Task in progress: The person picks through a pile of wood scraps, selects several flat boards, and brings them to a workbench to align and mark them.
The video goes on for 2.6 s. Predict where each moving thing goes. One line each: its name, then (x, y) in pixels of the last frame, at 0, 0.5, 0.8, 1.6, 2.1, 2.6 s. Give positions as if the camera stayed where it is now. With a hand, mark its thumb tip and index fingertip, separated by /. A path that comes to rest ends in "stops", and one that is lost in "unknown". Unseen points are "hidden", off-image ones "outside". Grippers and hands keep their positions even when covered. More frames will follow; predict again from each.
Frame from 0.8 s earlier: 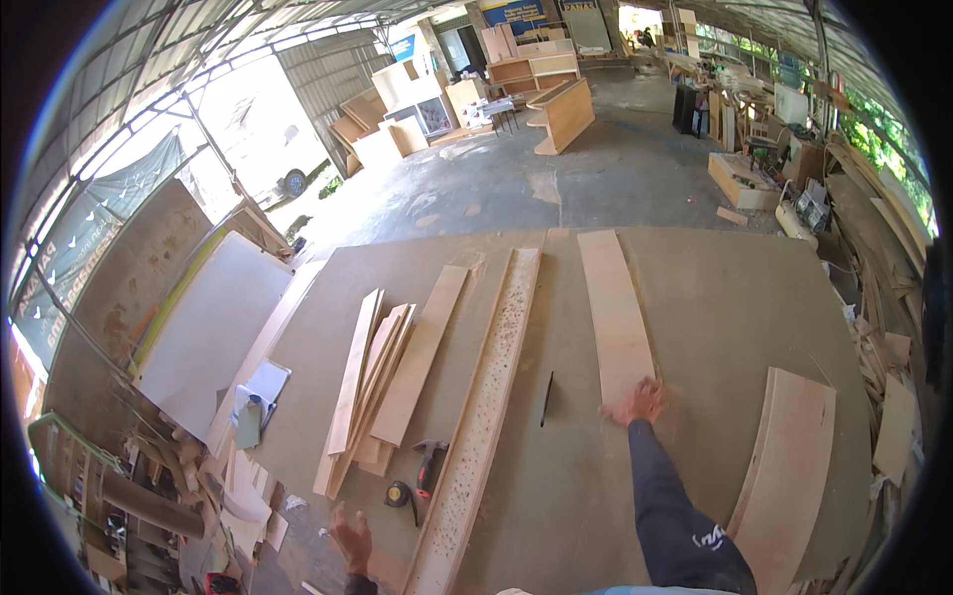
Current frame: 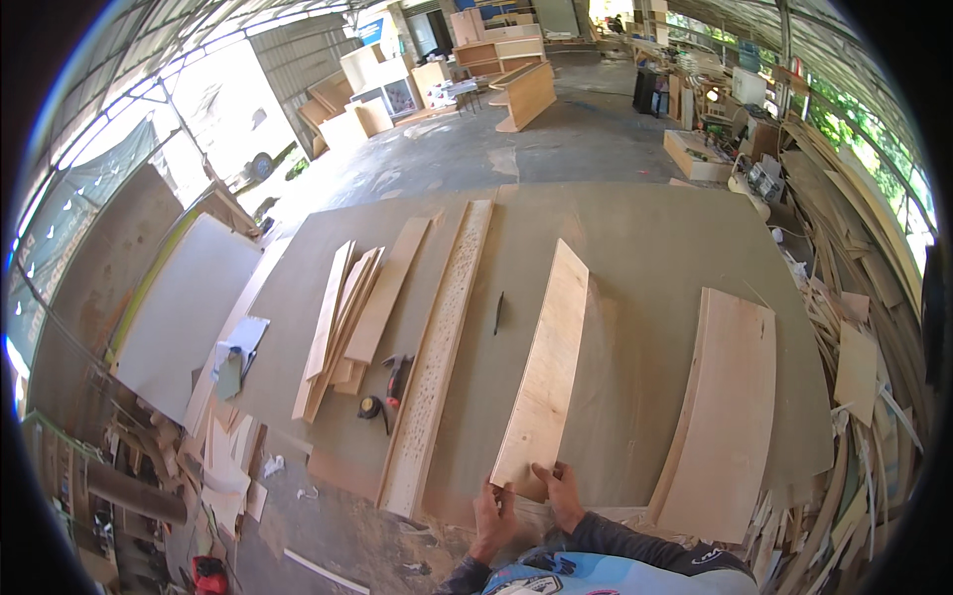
long flat plywood board: (548, 364) (506, 473) (469, 536) (449, 533) (457, 494) (466, 461)
left hand: (514, 489)/(501, 469) (435, 594)/(418, 576) outside outside outside (423, 577)/(418, 582)
right hand: (536, 467)/(548, 462) (550, 439)/(528, 441) (517, 498)/(501, 498) (485, 510)/(491, 496) (488, 473)/(493, 463) (493, 436)/(499, 428)

